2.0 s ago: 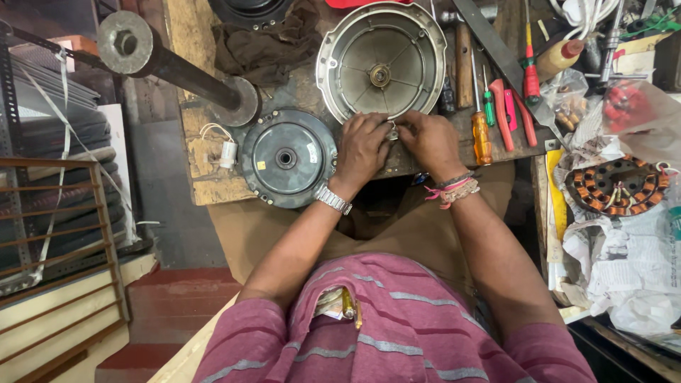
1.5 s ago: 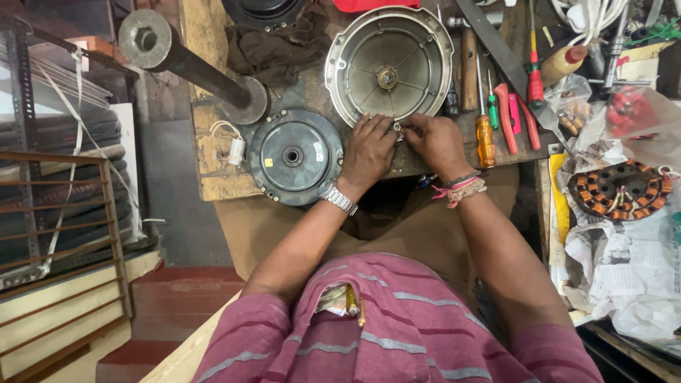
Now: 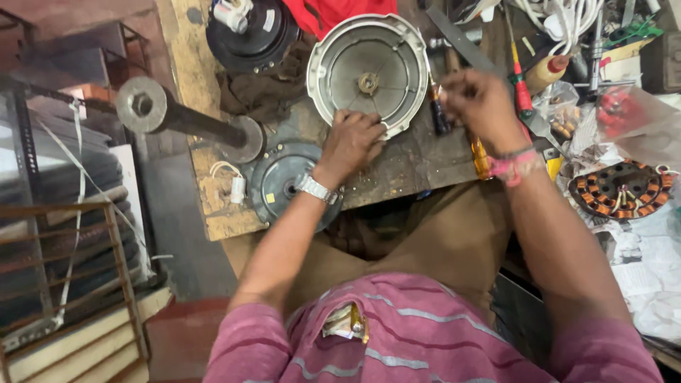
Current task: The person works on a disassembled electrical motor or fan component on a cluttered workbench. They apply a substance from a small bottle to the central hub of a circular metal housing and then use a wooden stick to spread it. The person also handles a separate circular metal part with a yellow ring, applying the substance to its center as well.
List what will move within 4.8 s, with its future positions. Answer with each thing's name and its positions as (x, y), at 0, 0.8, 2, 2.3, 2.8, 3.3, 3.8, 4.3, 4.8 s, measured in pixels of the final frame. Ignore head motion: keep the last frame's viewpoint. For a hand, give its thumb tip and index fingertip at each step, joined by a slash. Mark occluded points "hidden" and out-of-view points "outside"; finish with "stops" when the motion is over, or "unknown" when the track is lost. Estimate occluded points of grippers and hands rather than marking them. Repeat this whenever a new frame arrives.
left hand: (381, 146)/(383, 130) (398, 134)/(397, 116) (398, 132)/(397, 117) (399, 133)/(397, 118) (399, 134)/(398, 119) (400, 135)/(398, 122) (399, 135)/(397, 123) (396, 121)/(391, 108) (383, 40)/(379, 55)
right hand: (445, 99)/(444, 88) (386, 35)/(389, 32) (387, 41)/(389, 35) (397, 39)/(391, 38) (396, 41)/(393, 41) (400, 39)/(395, 37) (407, 39)/(408, 26) (446, 95)/(451, 89) (420, 48)/(424, 30)

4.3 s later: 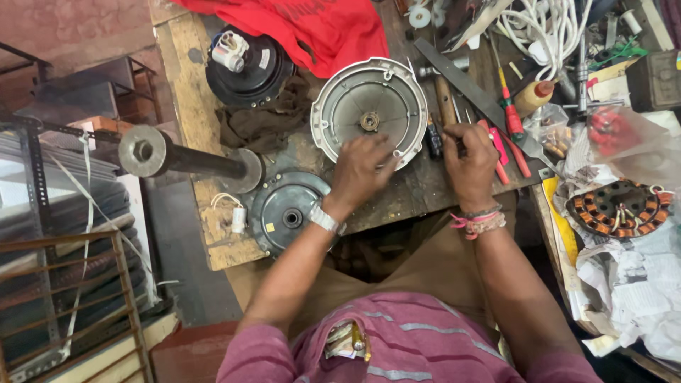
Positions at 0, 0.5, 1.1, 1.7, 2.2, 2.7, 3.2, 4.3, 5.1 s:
small white plastic clip: (387, 74) (387, 74) (413, 82) (411, 80) (408, 80) stops
left hand: (397, 160)/(392, 147) (381, 78)/(378, 91) (405, 80)/(400, 82) (396, 76)/(396, 78) (400, 77)/(396, 76) (402, 77)/(396, 76) (404, 78)/(399, 79) (399, 81)/(397, 75) (399, 89)/(398, 81)
right hand: (446, 133)/(450, 129) (418, 85)/(421, 67) (417, 94)/(421, 78) (417, 96)/(421, 82) (416, 96)/(420, 83) (415, 96)/(419, 84) (415, 97)/(419, 84) (413, 86)/(416, 81) (411, 90)/(413, 88)

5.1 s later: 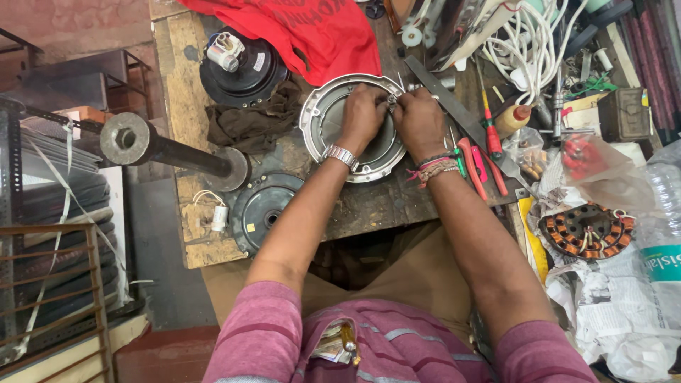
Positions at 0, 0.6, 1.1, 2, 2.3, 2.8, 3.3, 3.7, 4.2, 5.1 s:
silver circular metal housing: (354, 129) (354, 127) (353, 127) (354, 128) (353, 129) (353, 129) (353, 130) (354, 131) (357, 135) (354, 145)
left hand: (386, 104)/(386, 96) (387, 100)/(384, 98) (385, 94)/(383, 107) (387, 93)/(386, 102) (388, 90)/(384, 101) (387, 92)/(384, 100) (386, 90)/(383, 98) (384, 92)/(380, 96) (326, 131)/(321, 129) (333, 161)/(342, 144)
right hand: (398, 106)/(400, 103) (398, 106)/(400, 99) (397, 107)/(401, 97) (398, 103)/(400, 98) (396, 103)/(399, 99) (395, 102)/(399, 100) (394, 106)/(400, 98) (412, 113)/(417, 102) (404, 201)/(405, 193) (504, 138)/(535, 117)

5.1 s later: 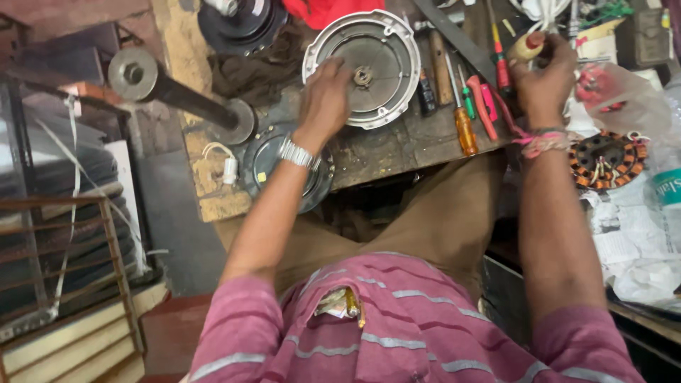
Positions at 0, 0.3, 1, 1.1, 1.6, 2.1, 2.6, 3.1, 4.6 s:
small oil bottle with red cap: (526, 49) (563, 41) (407, 70) (404, 70) (400, 72) (402, 70) (402, 71) (401, 72) (397, 73)
left hand: (340, 89)/(349, 70) (357, 89)/(366, 74) (367, 98)/(366, 78) (366, 100)/(367, 76) (366, 101)/(366, 76) (368, 100)/(365, 76) stops
right hand: (516, 61)/(550, 34) (549, 56)/(579, 31) (396, 81)/(414, 54) (395, 82)/(412, 55) (394, 83)/(407, 56) stops

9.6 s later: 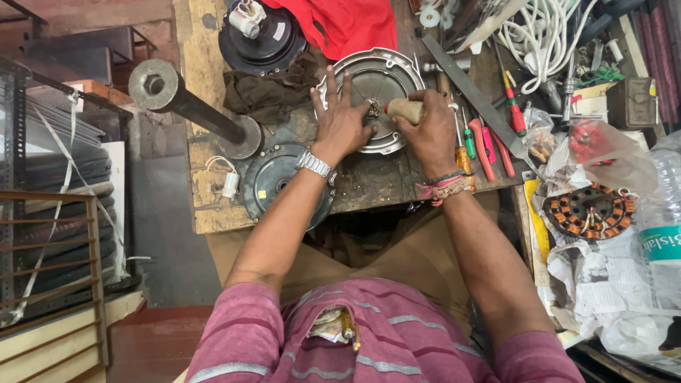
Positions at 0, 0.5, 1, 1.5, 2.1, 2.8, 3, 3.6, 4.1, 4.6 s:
small oil bottle with red cap: (406, 111) (408, 112) (483, 125) (526, 78) (498, 80) stops
left hand: (374, 131)/(371, 103) (376, 130)/(370, 103) (375, 132)/(373, 106) (359, 105)/(354, 75) (389, 155)/(374, 116) (392, 163)/(380, 116) (392, 165)/(378, 115) (376, 167)/(364, 108) stops
right hand: (398, 119)/(414, 98) (398, 118)/(417, 98) (487, 124)/(507, 122) (510, 91)/(546, 64) (447, 114)/(443, 105) (405, 129)/(411, 127) (404, 121)/(405, 117) (404, 134)/(397, 127) (399, 141)/(387, 136) (391, 143)/(387, 137)

